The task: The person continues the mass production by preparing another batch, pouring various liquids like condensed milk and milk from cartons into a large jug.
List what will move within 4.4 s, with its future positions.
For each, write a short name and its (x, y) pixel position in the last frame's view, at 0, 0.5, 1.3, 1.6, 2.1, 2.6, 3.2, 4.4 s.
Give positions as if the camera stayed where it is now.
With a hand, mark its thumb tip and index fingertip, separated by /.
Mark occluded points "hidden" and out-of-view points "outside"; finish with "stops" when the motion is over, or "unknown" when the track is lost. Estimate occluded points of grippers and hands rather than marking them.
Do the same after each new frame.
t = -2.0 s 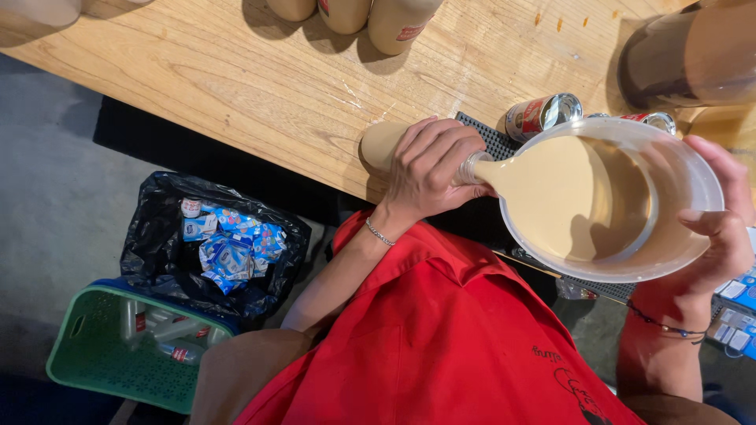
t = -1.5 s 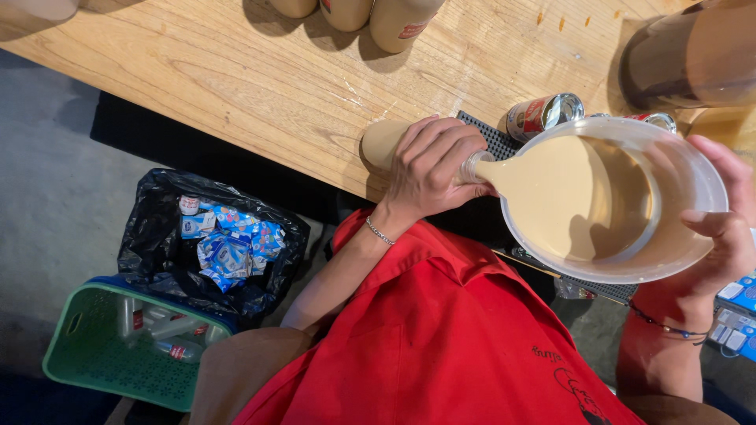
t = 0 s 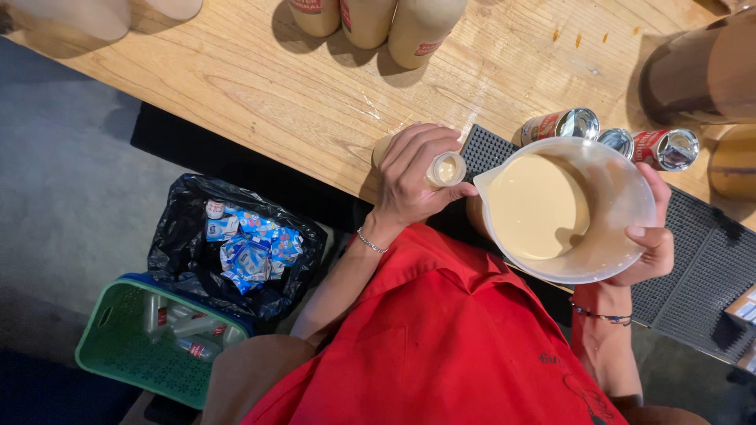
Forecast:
clear plastic measuring jug: (565, 210) (552, 217) (546, 179) (547, 176) (547, 173) (543, 174) (549, 220) (544, 236)
plastic bottle with red label: (417, 162) (407, 158) (395, 158) (394, 159) (391, 162) (391, 161) (410, 151) outside
left hand: (481, 199)/(459, 152) (452, 180)/(427, 138) (443, 189)/(420, 141) (437, 188)/(418, 142) (436, 185)/(416, 141) (439, 192)/(406, 133) (419, 180)/(382, 145) (508, 39)/(464, 10)
right hand: (639, 234)/(643, 173) (626, 239)/(626, 181) (631, 194)/(627, 113) (633, 193)/(623, 107) (637, 184)/(620, 167) (629, 185)/(617, 114) (618, 247)/(627, 194) (610, 262)/(616, 209)

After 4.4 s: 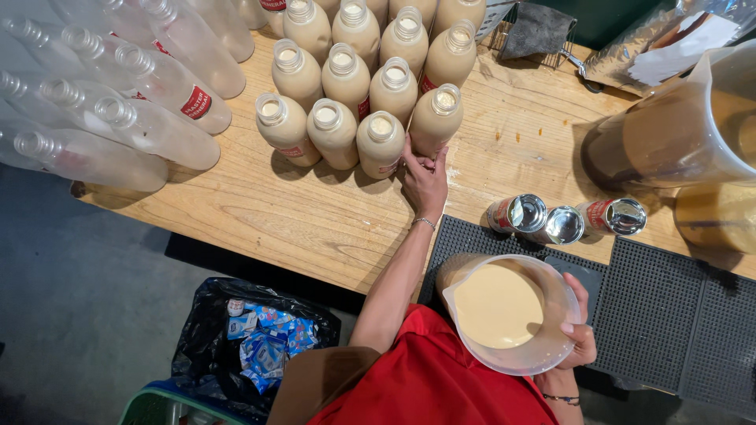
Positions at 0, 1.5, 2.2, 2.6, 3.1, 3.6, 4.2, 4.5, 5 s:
clear plastic measuring jug: (510, 313) (389, 254) (388, 257) (387, 253) (427, 268) (503, 295) (534, 303) (538, 307) (540, 307)
plastic bottle with red label: (435, 120) (416, 126) stops
plastic bottle with red label: hidden outside outside (102, 158) (296, 292) (368, 268) (385, 259) stops
left hand: (447, 155)/(408, 140) (224, 31)/(205, 13) outside (127, 191)/(71, 164) (341, 331)/(313, 281) (421, 302)/(408, 266) (447, 296)/(430, 261) (453, 301)/(435, 262) (457, 297)/(439, 264)
right hand: (570, 333)/(568, 282) (434, 243)/(415, 201) (432, 243)/(414, 203) (436, 243)/(413, 198) (478, 268)/(467, 209) (563, 317)/(562, 250) (594, 333)/(594, 265) stops

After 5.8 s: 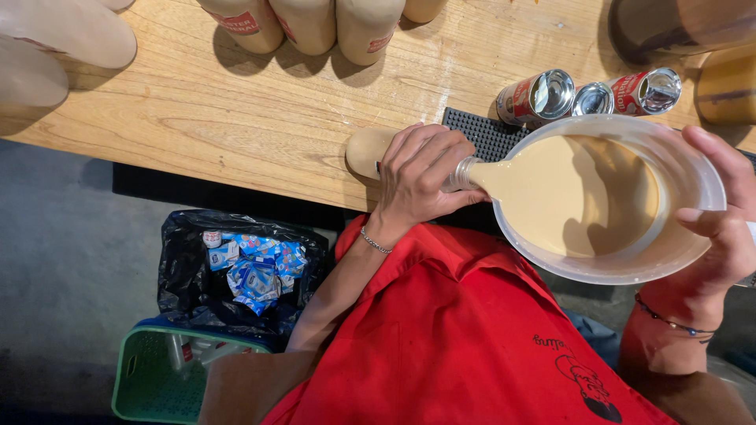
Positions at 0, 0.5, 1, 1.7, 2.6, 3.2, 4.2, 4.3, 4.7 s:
right hand: (693, 226)/(690, 137) (695, 222)/(688, 138) (691, 223)/(691, 134) (694, 218)/(688, 130) (697, 208)/(685, 126) (700, 198)/(689, 121) (707, 185)/(688, 111) stops

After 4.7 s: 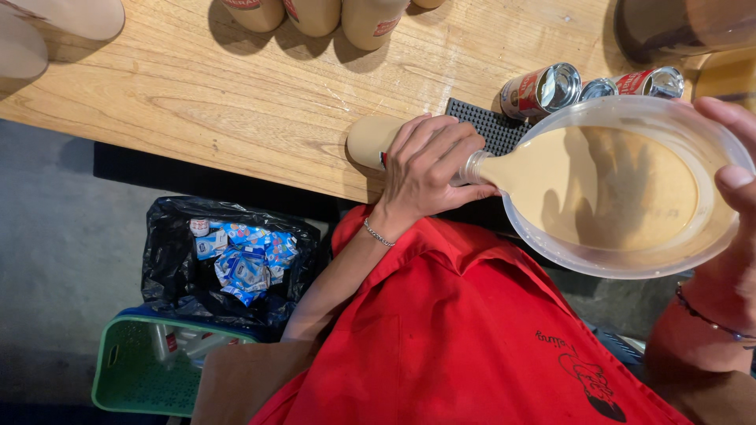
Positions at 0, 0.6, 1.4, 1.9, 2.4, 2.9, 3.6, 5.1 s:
clear plastic measuring jug: (627, 187) (627, 186) (625, 184) (624, 183) (622, 180) (623, 180) (619, 179) (531, 180)
plastic bottle with red label: (410, 152) (410, 152) (409, 152) (408, 152) (406, 154) (405, 154) (403, 155) (376, 164)
left hand: (507, 197)/(480, 150) (508, 197)/(480, 151) (507, 196)/(478, 151) (508, 195)/(479, 152) (506, 195)/(475, 152) (503, 194)/(474, 153) (499, 192)/(471, 152) (431, 190)/(393, 141)
right hand: (727, 177)/(703, 109) (726, 178)/(704, 107) (726, 175)/(704, 103) (723, 173)/(703, 100) (723, 172)/(704, 98) (722, 173)/(703, 96) (719, 167)/(701, 94) (607, 187)/(599, 119)

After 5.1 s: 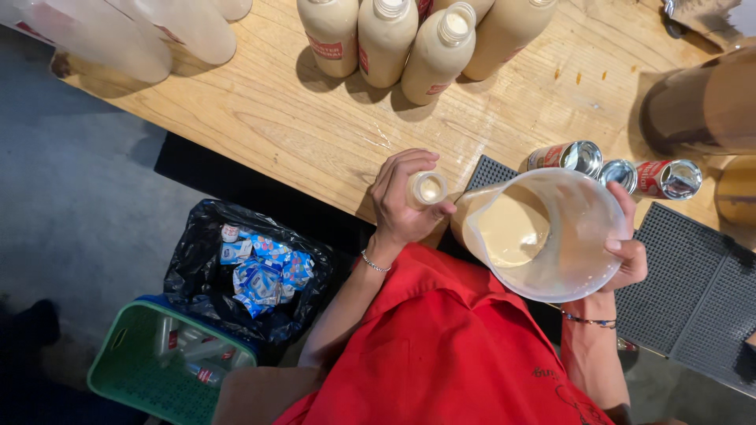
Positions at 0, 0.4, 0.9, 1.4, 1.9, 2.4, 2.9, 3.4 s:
clear plastic measuring jug: (547, 234) (555, 242) (545, 249) (546, 250) (544, 249) (536, 240) (431, 194) (417, 191)
plastic bottle with red label: (416, 191) (415, 189) (401, 186) (466, 118) (482, 80) stops
plastic bottle with red label: (189, 26) (189, 26) (189, 26) (189, 26) (189, 26) (189, 26) (189, 26) (191, 45)
left hand: (458, 217)/(433, 177) (447, 209)/(420, 167) (424, 208)/(379, 183) (477, 156)/(436, 128) (496, 122)/(450, 102) (404, 153)/(383, 142) (200, 39)/(121, 45) (205, 52)/(115, 38)
right hand: (614, 250)/(611, 191) (619, 262)/(614, 199) (610, 270)/(607, 202) (606, 268)/(604, 204) (608, 268)/(603, 207) (608, 244)/(590, 185) (487, 183)/(462, 130) (471, 174)/(443, 122)

